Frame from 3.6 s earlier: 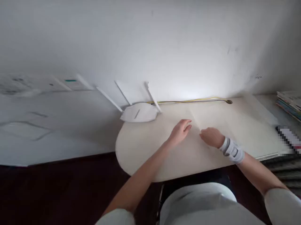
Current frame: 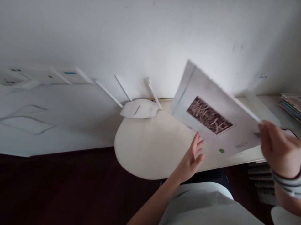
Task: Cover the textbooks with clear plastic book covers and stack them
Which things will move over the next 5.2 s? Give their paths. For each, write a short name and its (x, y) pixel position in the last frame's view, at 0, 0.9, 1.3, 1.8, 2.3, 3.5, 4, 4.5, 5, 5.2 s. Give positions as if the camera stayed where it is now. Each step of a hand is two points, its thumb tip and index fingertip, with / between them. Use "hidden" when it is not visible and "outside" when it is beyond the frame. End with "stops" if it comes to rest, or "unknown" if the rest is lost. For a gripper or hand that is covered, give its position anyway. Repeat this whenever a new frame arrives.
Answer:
clear plastic book cover: (181, 139) (181, 139) (181, 139) (181, 139) (181, 139) (181, 139) (181, 139) (227, 128) stops
white and green calligraphy textbook: hidden (146, 143) (183, 129) (192, 128) (190, 130) (192, 136) (197, 131) stops
left hand: (201, 152)/(197, 132) (143, 123)/(142, 125) (185, 122)/(183, 124) (192, 127)/(193, 129) (193, 128)/(194, 129) (172, 139)/(170, 127) (205, 156)/(212, 151) (201, 157)/(208, 152) (210, 150)/(212, 145) (210, 150)/(212, 144)

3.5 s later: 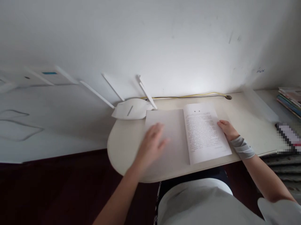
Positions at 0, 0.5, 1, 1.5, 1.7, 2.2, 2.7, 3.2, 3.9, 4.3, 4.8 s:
clear plastic book cover: (199, 130) (199, 130) (225, 126) (226, 127) (226, 127) (226, 127) (225, 126) (225, 127) stops
left hand: (168, 140)/(165, 128) (203, 156)/(210, 150) (199, 157)/(206, 151) (208, 149)/(210, 144) (208, 149)/(210, 143) (207, 149)/(210, 144) (204, 151)/(208, 146) (205, 150)/(208, 145) (206, 148)/(208, 143) stops
right hand: (216, 122)/(217, 127) (220, 135)/(223, 128) (224, 136)/(223, 130) (226, 135)/(223, 131) (227, 134)/(223, 133) (227, 133)/(226, 130) (226, 132)/(223, 128) (230, 131)/(228, 132) (225, 141)/(226, 135) (230, 142)/(227, 136) (232, 139)/(230, 142)

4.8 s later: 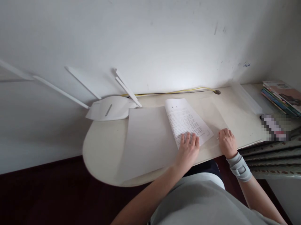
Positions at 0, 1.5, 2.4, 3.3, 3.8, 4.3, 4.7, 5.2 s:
clear plastic book cover: (213, 123) (180, 133) (183, 131) (181, 131) (182, 134) (181, 138) (181, 134) (181, 132)
white and green calligraphy textbook: (173, 131) (181, 133) (185, 130) (189, 130) (189, 131) (186, 135) stops
left hand: (195, 144)/(198, 138) (140, 136)/(133, 125) (153, 108)/(150, 109) (146, 149)/(134, 136) (143, 153)/(142, 142) (187, 119)/(180, 111) (174, 110)/(170, 103) (167, 112)/(165, 109)
right hand: (221, 134)/(219, 136) (199, 136)/(198, 122) (206, 134)/(204, 122) (206, 144)/(206, 129) (206, 143)/(207, 132) (210, 113)/(211, 105) (196, 119)/(197, 109) (197, 119)/(201, 110)

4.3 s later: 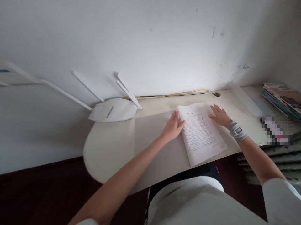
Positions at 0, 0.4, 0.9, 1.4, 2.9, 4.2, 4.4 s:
clear plastic book cover: (179, 141) (179, 138) (180, 137) (180, 137) (180, 136) (169, 140) (169, 140)
white and green calligraphy textbook: (184, 137) (183, 136) (184, 137) (185, 135) (188, 130) (187, 142) (186, 141)
left hand: (185, 122)/(179, 113) (174, 113)/(169, 105) (166, 115)/(165, 111) (157, 119)/(156, 112) (143, 144)/(142, 133) (159, 149)/(156, 137) (151, 145)/(149, 134)
right hand: (209, 116)/(211, 108) (195, 121)/(196, 111) (196, 121)/(200, 112) (191, 135)/(193, 119) (200, 135)/(202, 121) (185, 141)/(185, 126) (177, 140)/(178, 124)

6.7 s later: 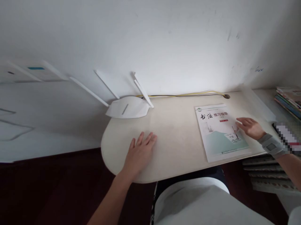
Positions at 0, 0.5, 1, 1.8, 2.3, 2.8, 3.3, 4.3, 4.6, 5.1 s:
white and green calligraphy textbook: (220, 131) (220, 131) (220, 131) (218, 132) (219, 132) (219, 132) (209, 135) (207, 135) stops
left hand: (152, 146)/(158, 137) (196, 141)/(191, 128) (206, 145)/(200, 129) (213, 127)/(213, 133) (218, 128)/(211, 134) (215, 124)/(213, 124) (181, 133)/(173, 121) (180, 133)/(177, 126) (179, 133)/(177, 126) (179, 133)/(176, 124)
right hand: (238, 126)/(234, 124) (195, 129)/(193, 119) (222, 122)/(226, 116) (217, 128)/(209, 118) (216, 128)/(212, 115) (223, 119)/(222, 103) (190, 129)/(188, 116) (180, 133)/(178, 120) (192, 171)/(183, 163) (186, 165)/(179, 160)

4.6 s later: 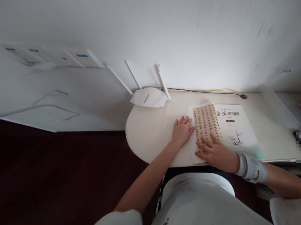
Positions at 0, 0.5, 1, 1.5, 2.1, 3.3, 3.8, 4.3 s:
white and green calligraphy textbook: (221, 133) (221, 132) (220, 132) (219, 131) (220, 132) (214, 131) stops
left hand: (194, 127)/(192, 120) (194, 126)/(191, 118) (193, 127)/(191, 119) (217, 161)/(226, 148) (206, 160)/(206, 137) (177, 136)/(172, 123) (215, 161)/(221, 147) (212, 157)/(215, 146)
right hand: (205, 164)/(196, 155) (199, 157)/(192, 152) (211, 106)/(211, 99) (207, 105)/(207, 102) (203, 114)/(205, 103) (198, 136)/(199, 122) (210, 108)/(209, 101) (204, 116)/(205, 105)

